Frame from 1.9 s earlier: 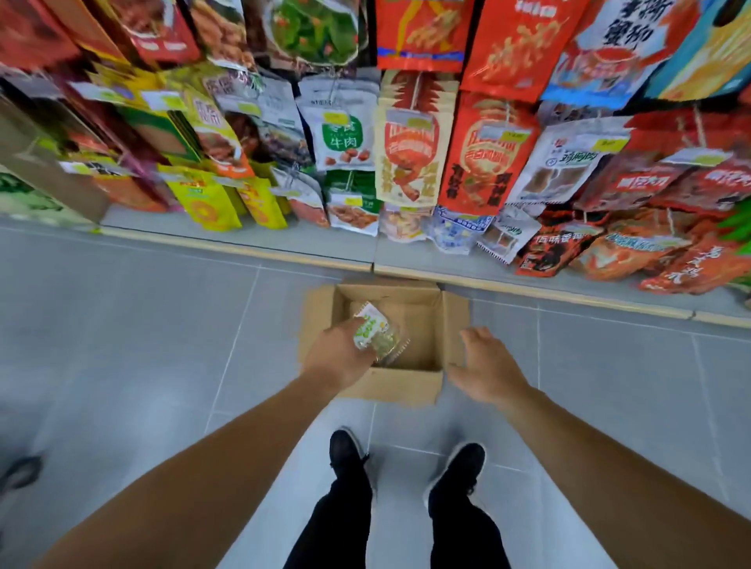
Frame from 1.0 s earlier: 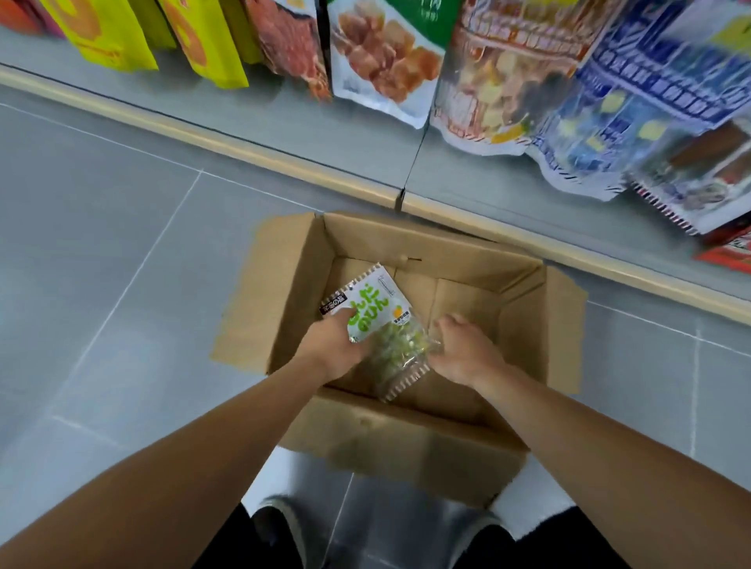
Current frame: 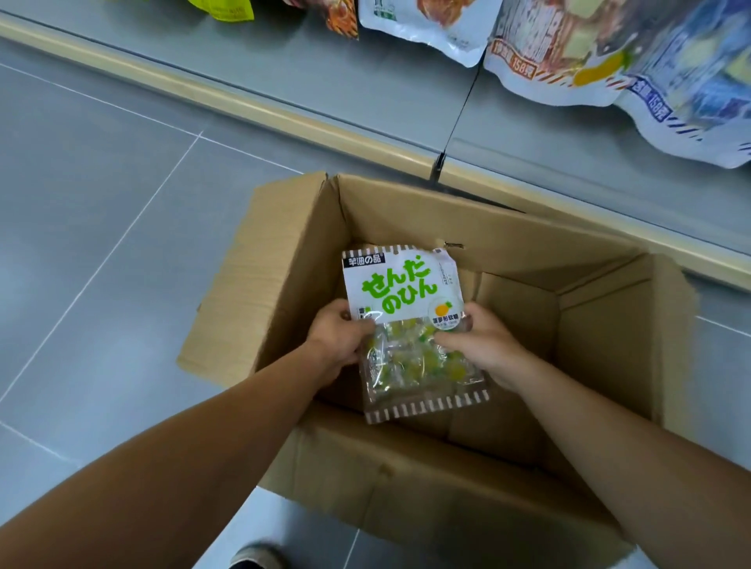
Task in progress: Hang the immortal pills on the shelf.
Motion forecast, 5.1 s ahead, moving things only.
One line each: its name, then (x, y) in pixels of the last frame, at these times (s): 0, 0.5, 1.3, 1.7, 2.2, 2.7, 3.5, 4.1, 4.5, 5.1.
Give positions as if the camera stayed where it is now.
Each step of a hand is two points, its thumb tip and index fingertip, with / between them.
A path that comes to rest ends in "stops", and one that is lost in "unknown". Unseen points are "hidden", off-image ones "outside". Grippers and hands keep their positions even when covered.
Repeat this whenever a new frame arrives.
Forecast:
white and clear candy bag with green lettering: (413, 332) (538, 218) hidden hidden hidden hidden hidden hidden hidden hidden
left hand: (375, 325)/(370, 315) (420, 253)/(402, 223) unknown
right hand: (431, 338)/(443, 317) (572, 281)/(596, 241) unknown

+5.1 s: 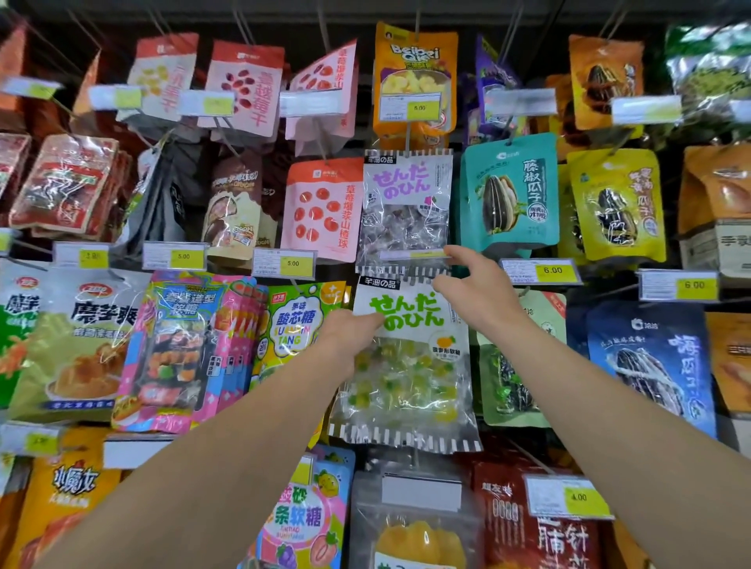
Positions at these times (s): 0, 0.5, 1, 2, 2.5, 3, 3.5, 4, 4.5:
yellow-green Suanxin Tang candy bag: (296, 334) (296, 334) (296, 334) (296, 334) (296, 334) (296, 334) (303, 358) stops
left hand: (382, 316)/(374, 326) (386, 323)/(377, 339) (384, 369)/(365, 347) (374, 391)/(372, 336) (383, 405)/(398, 343) (381, 388)/(390, 336) (290, 371)/(282, 339) (270, 374)/(260, 341) (260, 369)/(249, 350)
right hand: (435, 275)/(445, 238) (431, 332)/(439, 287) (436, 380)/(457, 336) (419, 406)/(428, 349) (423, 402)/(416, 344) (415, 396)/(414, 345) (347, 375)/(359, 355) (342, 384)/(341, 399) (313, 387)/(343, 354)

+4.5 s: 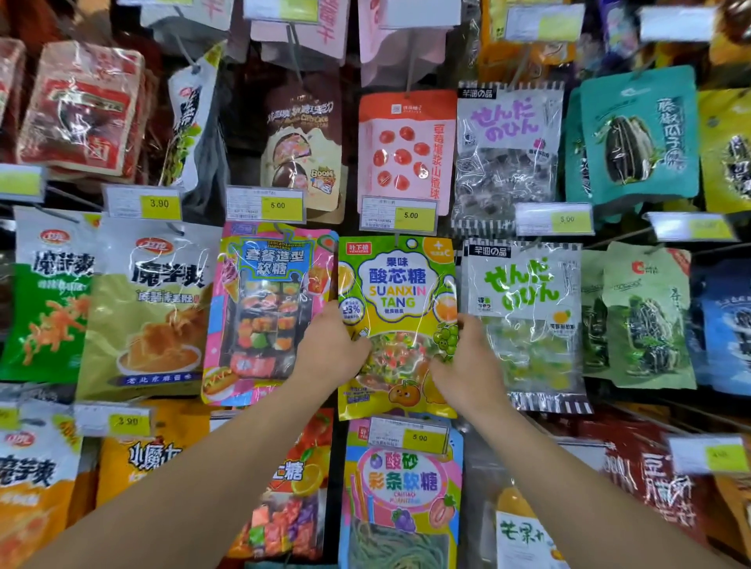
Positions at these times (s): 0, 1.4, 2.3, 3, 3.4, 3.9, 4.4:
left hand: (366, 337)/(345, 316) (384, 373)/(393, 312) (375, 311)/(349, 262) (367, 302)/(341, 250) (362, 305)/(344, 256) (322, 308)/(317, 279) (229, 323)/(209, 286)
right hand: (427, 355)/(453, 319) (418, 371)/(438, 330) (452, 296)/(450, 311) (434, 311)/(437, 316) (428, 318)/(445, 295) (403, 319)/(414, 294) (311, 343)/(335, 311)

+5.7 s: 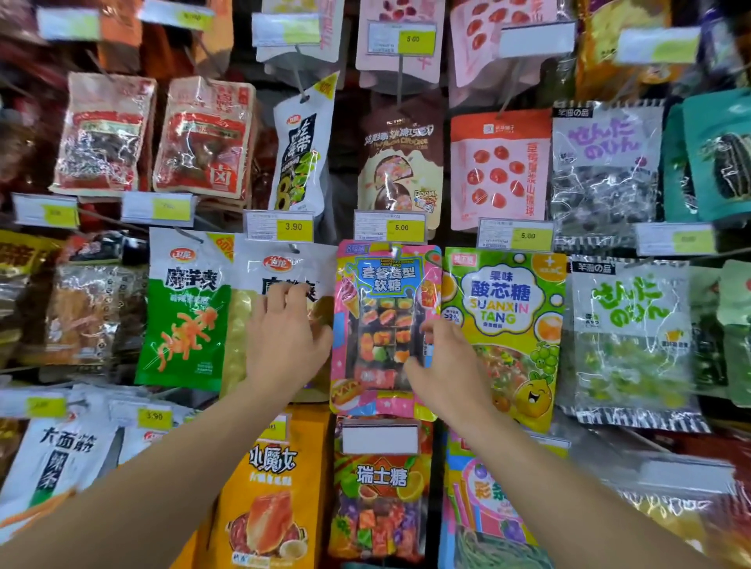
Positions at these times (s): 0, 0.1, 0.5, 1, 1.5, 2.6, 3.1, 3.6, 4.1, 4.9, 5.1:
pink sushi gummy bag: (386, 330) (386, 330) (365, 328) stops
white and gold konjac snack bag: (279, 317) (279, 317) (271, 322) (253, 322) (260, 320) (257, 321) (265, 322) (255, 326) (260, 321) (255, 321) (253, 323)
left hand: (325, 327)/(302, 293) (296, 316)/(268, 282) (245, 294)/(239, 306) (226, 292)/(237, 295) (240, 305)/(245, 308) (227, 327)/(234, 328) (227, 325)/(239, 330) (223, 328)/(224, 340) (228, 316)/(232, 327) (236, 294)/(238, 302) (235, 294)/(234, 304)
right hand: (407, 353)/(422, 325) (383, 349)/(397, 324) (313, 337)/(327, 318) (289, 334)/(316, 302) (288, 339)/(319, 304) (277, 349)/(312, 311) (308, 336)/(333, 304) (288, 345)/(325, 314) (300, 326)/(331, 295) (290, 246)/(311, 206) (291, 243)/(300, 207)

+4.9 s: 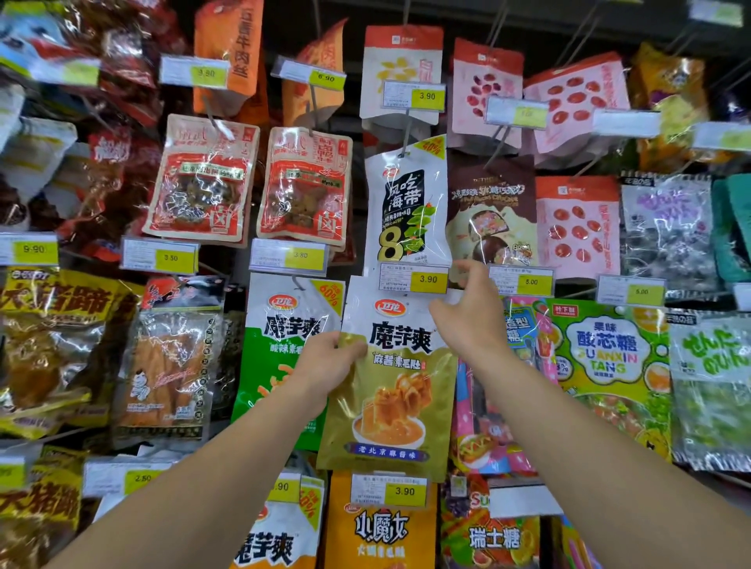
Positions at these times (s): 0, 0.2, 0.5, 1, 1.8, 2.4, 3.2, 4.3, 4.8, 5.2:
yellow-green Suanxin Tang candy bag: (613, 375) (613, 375) (613, 375) (613, 375) (613, 375) (613, 375) (613, 375) (647, 388) (641, 390) (632, 390)
left hand: (364, 345)/(365, 354) (364, 346)/(363, 356) (365, 340)/(365, 351) (367, 339)/(363, 350) (352, 367)/(358, 368) (350, 379)/(348, 380) (394, 369)/(392, 364) (599, 390)/(580, 368) (591, 388)/(553, 352) (582, 386)/(552, 344)
right hand: (436, 299)/(453, 261) (442, 297)/(448, 261) (441, 278)/(447, 252) (436, 309)/(442, 273) (420, 403)/(443, 360) (429, 412)/(446, 390) (467, 419)/(475, 393) (672, 399)/(680, 411) (662, 403)/(666, 406) (645, 407)/(652, 412)

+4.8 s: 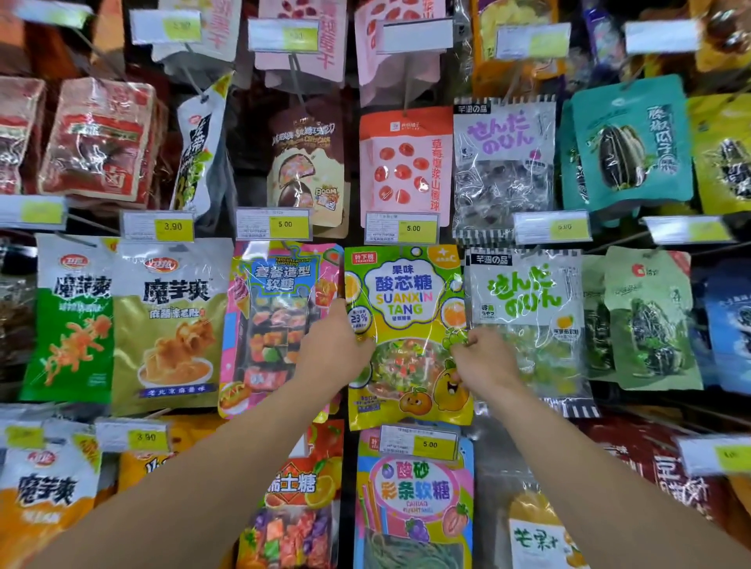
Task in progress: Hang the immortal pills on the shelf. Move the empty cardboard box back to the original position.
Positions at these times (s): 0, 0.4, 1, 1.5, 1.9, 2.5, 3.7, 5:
yellow-green Suanxin Tang candy bag: (408, 334) (395, 334) (396, 335) (390, 329) (376, 330) hidden hidden hidden
left hand: (368, 335)/(340, 301) (354, 333)/(336, 291) (360, 353)/(337, 305) (361, 368)/(354, 324) (318, 492)/(322, 439) outside unknown
right hand: (456, 349)/(458, 352) (439, 353)/(446, 358) (440, 357)/(457, 334) (428, 364)/(445, 331) (370, 494)/(394, 444) outside unknown

